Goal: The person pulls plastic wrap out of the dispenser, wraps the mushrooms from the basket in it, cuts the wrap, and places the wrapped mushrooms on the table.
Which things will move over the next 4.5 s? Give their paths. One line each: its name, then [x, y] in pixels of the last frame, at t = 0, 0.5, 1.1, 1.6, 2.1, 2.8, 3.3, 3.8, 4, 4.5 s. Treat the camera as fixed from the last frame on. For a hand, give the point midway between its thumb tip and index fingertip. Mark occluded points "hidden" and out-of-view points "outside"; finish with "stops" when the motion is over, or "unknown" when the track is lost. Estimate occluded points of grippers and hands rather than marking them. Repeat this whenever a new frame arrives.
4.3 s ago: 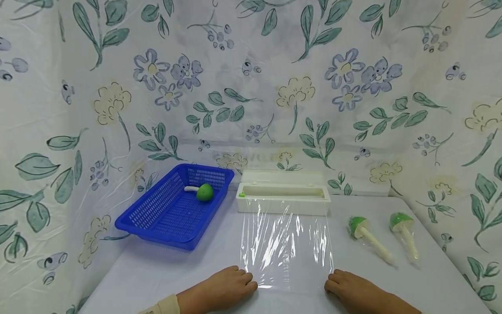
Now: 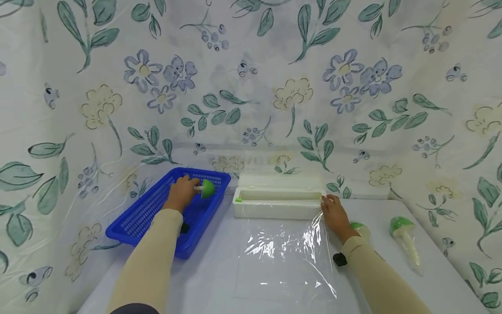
green-capped toy mushroom: [203, 188] [208, 176] [223, 179] [241, 189] [261, 208] [280, 231] [288, 247] [296, 261] [298, 262] [295, 265]
left hand: [189, 188] [192, 177] [207, 179] [224, 189] [244, 209] [262, 231] [269, 247] [276, 260] [277, 261] [274, 266]

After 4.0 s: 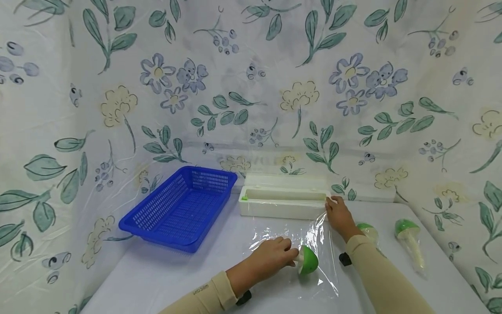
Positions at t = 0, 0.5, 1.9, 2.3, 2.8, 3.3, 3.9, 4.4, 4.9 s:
clear plastic wrap sheet: [294, 245] [294, 245] [294, 245] [294, 245] [294, 245] [291, 255] [292, 254] [290, 249] [290, 242]
left hand: [281, 258] [278, 262] [260, 260] [246, 278] [236, 290] [233, 287] [231, 284] [231, 262] [239, 252]
right hand: [313, 199] [313, 199] [315, 209] [313, 251] [316, 299] [316, 291] [317, 289] [315, 267] [308, 253]

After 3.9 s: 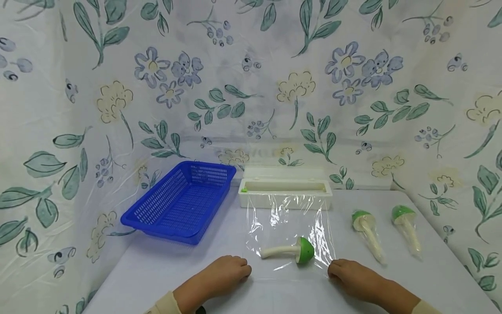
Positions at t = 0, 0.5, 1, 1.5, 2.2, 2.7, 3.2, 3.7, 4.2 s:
green-capped toy mushroom: [293, 251] [293, 251] [293, 244] [292, 242] [291, 233] [290, 227] [290, 225] [290, 222] [289, 218]
clear plastic wrap sheet: [289, 241] [287, 234] [287, 229] [287, 228] [286, 224] [285, 221] [287, 218] [286, 216] [285, 213]
left hand: [233, 274] [232, 253] [240, 244] [243, 247] [248, 239] [246, 232] [249, 226] [249, 220] [250, 216]
right hand: [316, 276] [314, 255] [307, 242] [299, 244] [298, 232] [294, 226] [295, 226] [296, 218] [293, 213]

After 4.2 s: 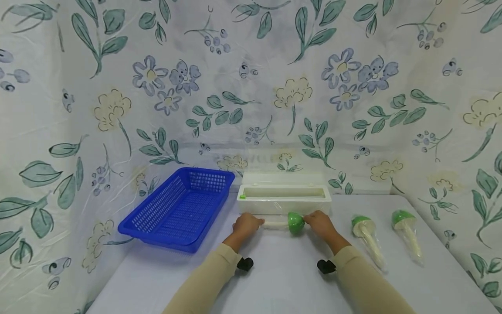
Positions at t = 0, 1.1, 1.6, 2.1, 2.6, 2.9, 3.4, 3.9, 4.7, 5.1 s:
green-capped toy mushroom: [285, 224] [270, 212] stops
clear plastic wrap sheet: [284, 219] [247, 208] stops
left hand: [248, 222] [234, 206] [240, 195] [239, 199] stops
right hand: [293, 218] [288, 212] [269, 201] [249, 197] [236, 198] [234, 198] [233, 198] [231, 198] [235, 197] [241, 197]

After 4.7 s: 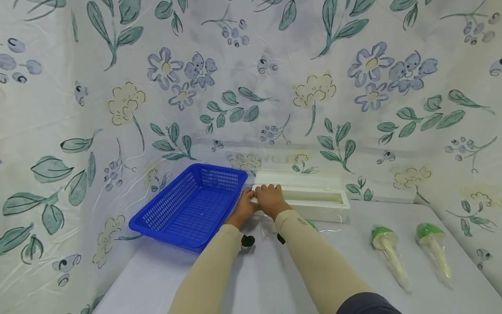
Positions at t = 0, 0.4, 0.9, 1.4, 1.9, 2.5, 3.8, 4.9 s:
clear plastic wrap sheet: [268, 225] [268, 225] [268, 225] [268, 225] [268, 225] [268, 225] [268, 225] [309, 239]
right hand: [247, 198] [254, 198] [265, 200] [283, 201] [308, 203] [329, 204] [318, 203] [302, 214]

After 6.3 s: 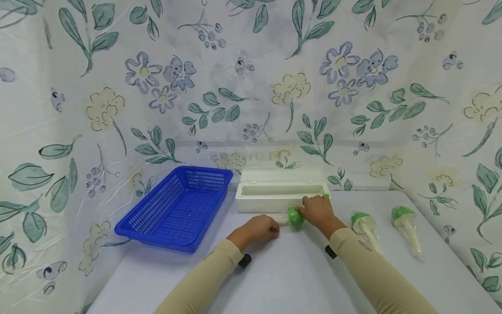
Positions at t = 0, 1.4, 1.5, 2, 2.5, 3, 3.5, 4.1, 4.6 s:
green-capped toy mushroom: [289, 219] [284, 211] [282, 210] [283, 209] [277, 204] [278, 211] stops
clear plastic wrap sheet: [286, 218] [281, 211] [280, 210] [280, 209] [275, 205] [275, 210] [278, 216] stops
left hand: [266, 233] [255, 213] [255, 212] [254, 208] [248, 203] [249, 205] [253, 210] [256, 212] [253, 208]
right hand: [288, 207] [282, 212] [281, 211] [283, 207] [284, 204] [276, 213] [275, 217] [280, 209] [277, 215]

